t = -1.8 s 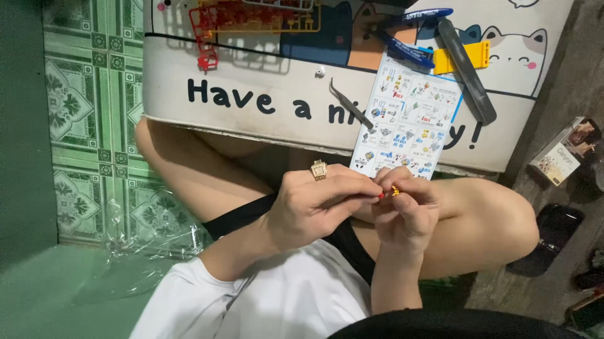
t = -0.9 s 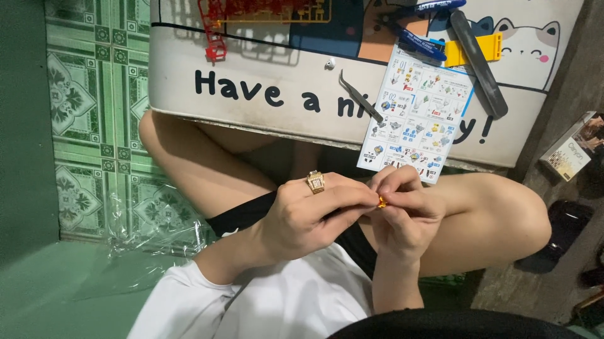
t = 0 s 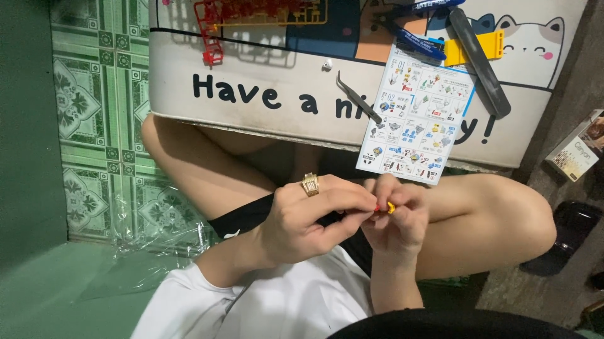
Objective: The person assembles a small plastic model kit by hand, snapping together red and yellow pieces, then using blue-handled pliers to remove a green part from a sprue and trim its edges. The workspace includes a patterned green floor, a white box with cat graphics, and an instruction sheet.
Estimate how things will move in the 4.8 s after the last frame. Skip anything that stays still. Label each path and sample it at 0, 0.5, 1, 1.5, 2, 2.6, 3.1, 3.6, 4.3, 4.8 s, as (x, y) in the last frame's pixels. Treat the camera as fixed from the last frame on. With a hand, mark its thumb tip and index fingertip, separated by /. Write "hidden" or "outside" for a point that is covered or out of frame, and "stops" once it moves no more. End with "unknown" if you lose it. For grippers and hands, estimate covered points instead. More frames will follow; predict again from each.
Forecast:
small red model piece: (379, 208) (374, 201) (371, 207) (368, 212) (365, 217) (372, 215) (373, 208) (371, 202) (369, 195) (378, 203)
small yellow model piece: (391, 207) (375, 204) (372, 209) (368, 216) (366, 218) (373, 214) (374, 205) (378, 199) (383, 205) (413, 194)
left hand: (370, 206)/(374, 208) (368, 198)/(373, 203) (370, 203)/(372, 208) (366, 217)/(363, 216) (361, 219)/(360, 213) (371, 217)/(369, 213) (369, 209)/(371, 206) (367, 204)/(370, 196) (365, 195)/(369, 187) (374, 205)/(375, 195)
right hand: (396, 211)/(399, 199) (378, 210)/(385, 200) (373, 209)/(377, 201) (371, 217)/(371, 211) (367, 218)/(368, 214) (374, 216)/(378, 209) (372, 206)/(380, 201) (369, 204)/(383, 203) (381, 206)/(391, 203) (422, 196)/(411, 192)

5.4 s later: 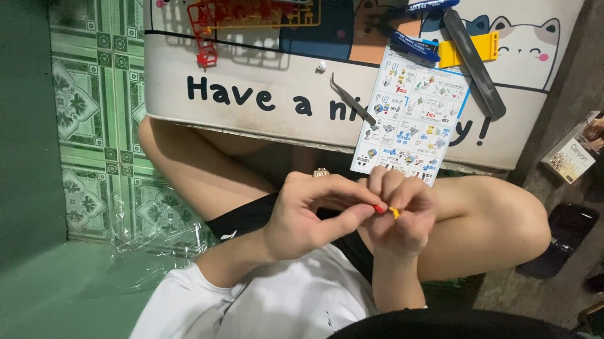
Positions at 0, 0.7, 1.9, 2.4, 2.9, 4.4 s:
small yellow model piece: (394, 212) (382, 212) (374, 204) (379, 207) (378, 208) (370, 204)
left hand: (371, 211)/(378, 202) (370, 213)/(377, 207) (365, 213)/(366, 204) (362, 211)/(373, 203) (364, 216)/(372, 205) (365, 214)/(365, 205)
right hand: (395, 219)/(392, 211) (377, 213)/(387, 208) (370, 204)/(380, 206) (380, 214)/(390, 211) (377, 221)/(389, 210) (358, 205)/(378, 207)

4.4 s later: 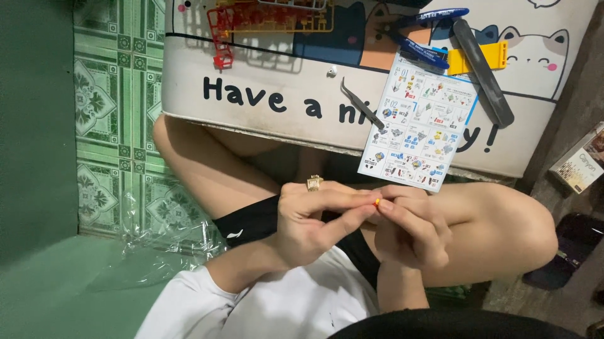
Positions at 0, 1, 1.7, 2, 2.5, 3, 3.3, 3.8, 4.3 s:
small red model piece: hidden hidden (374, 214) (370, 236) (366, 239) (339, 203) (324, 183) (302, 153) (350, 181)
small yellow model piece: (377, 202) (377, 199) (375, 214) (374, 235) (369, 239) (347, 195) (336, 172) (305, 150) (355, 181)
small white model piece: (331, 73) (331, 73) (331, 73) (331, 73) (331, 73) (331, 73) (331, 73) (358, 121) (386, 170)
left hand: (372, 210)/(373, 201) (372, 202)/(373, 197) (365, 213)/(367, 208) (370, 236)/(368, 233) (363, 238)/(367, 232) (363, 214)/(368, 214) (334, 178)/(335, 172) (300, 153)/(302, 146) (354, 188)/(349, 180)
right hand: (364, 203)/(385, 205) (371, 198)/(381, 200) (374, 218)/(381, 212) (374, 241)/(375, 231) (369, 244)/(371, 236) (367, 214)/(366, 212) (357, 149)/(356, 141) (336, 69)/(330, 64) (395, 171)/(380, 160)

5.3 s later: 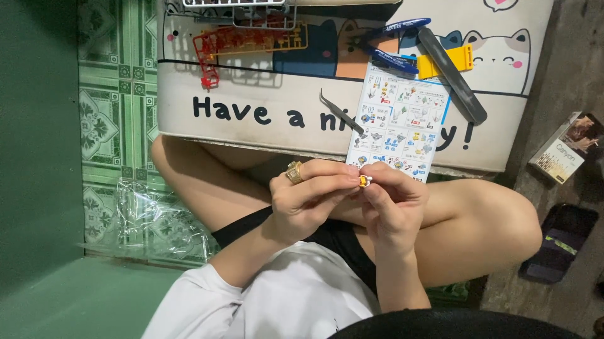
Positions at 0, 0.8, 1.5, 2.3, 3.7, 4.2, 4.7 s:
small yellow model piece: (363, 181) (359, 182) (359, 185) (363, 188) (351, 178) (356, 166) (326, 88)
small white model piece: (367, 180) (363, 181) (363, 184) (366, 186) (354, 176) (360, 162) (329, 82)
left hand: (355, 184)/(358, 182) (350, 184)/(352, 182) (345, 186)/(352, 188) (344, 189)/(356, 189) (341, 180)/(349, 180) (349, 169)/(353, 166) (325, 94)/(325, 93)
right hand: (370, 189)/(369, 172) (368, 190)/(365, 175) (364, 190)/(366, 176) (364, 191)/(365, 182) (354, 180)/(351, 175) (355, 171)/(350, 171) (398, 138)/(408, 117)

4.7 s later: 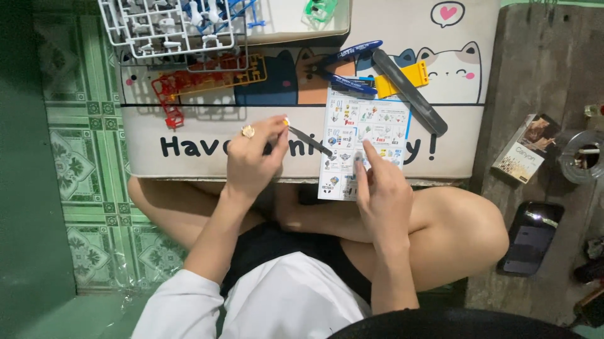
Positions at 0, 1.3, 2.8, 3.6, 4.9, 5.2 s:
red plastic sprue: (196, 81) (196, 81) (196, 115) (148, 162) (94, 17) (94, 17)
yellow plastic sprue: (215, 77) (215, 77) (188, 108) (148, 147) outside outside
left hand: (285, 127)/(285, 127) (278, 123)/(275, 111) (174, 119)/(158, 98) (127, 158)/(119, 131) (94, 51)/(76, 26) (73, 62)/(50, 35)
right hand: (358, 163)/(365, 142) (369, 152)/(378, 129) (248, 113)/(251, 105) (195, 161)/(147, 126) (328, 48)/(341, 16) (298, 17)/(304, 3)

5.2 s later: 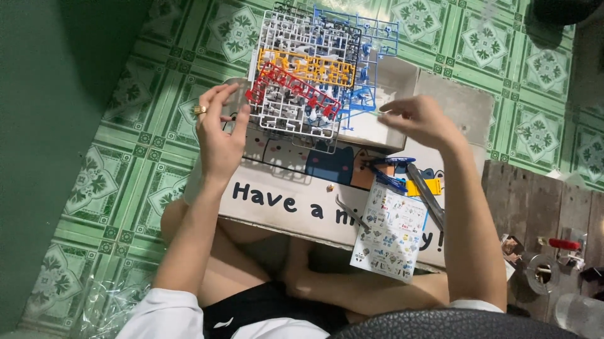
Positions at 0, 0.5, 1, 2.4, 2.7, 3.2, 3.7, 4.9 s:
small green sprue: (381, 117) (381, 117) (373, 125) (362, 237) (358, 239) (357, 240) (358, 253) (350, 248)
left hand: (248, 104)/(238, 85) (296, 137)/(302, 126) (265, 177)/(271, 170) (355, 241)/(361, 222) (352, 239)/(358, 223) (348, 244)/(355, 230) (345, 251)/(354, 242) (342, 241)/(342, 253)
right hand: (383, 119)/(383, 112) (395, 110)/(397, 92) (377, 130)/(378, 120) (365, 247)/(365, 247) (362, 251)/(361, 251) (357, 252)/(357, 251) (360, 254)/(364, 252) (364, 249)/(354, 246)

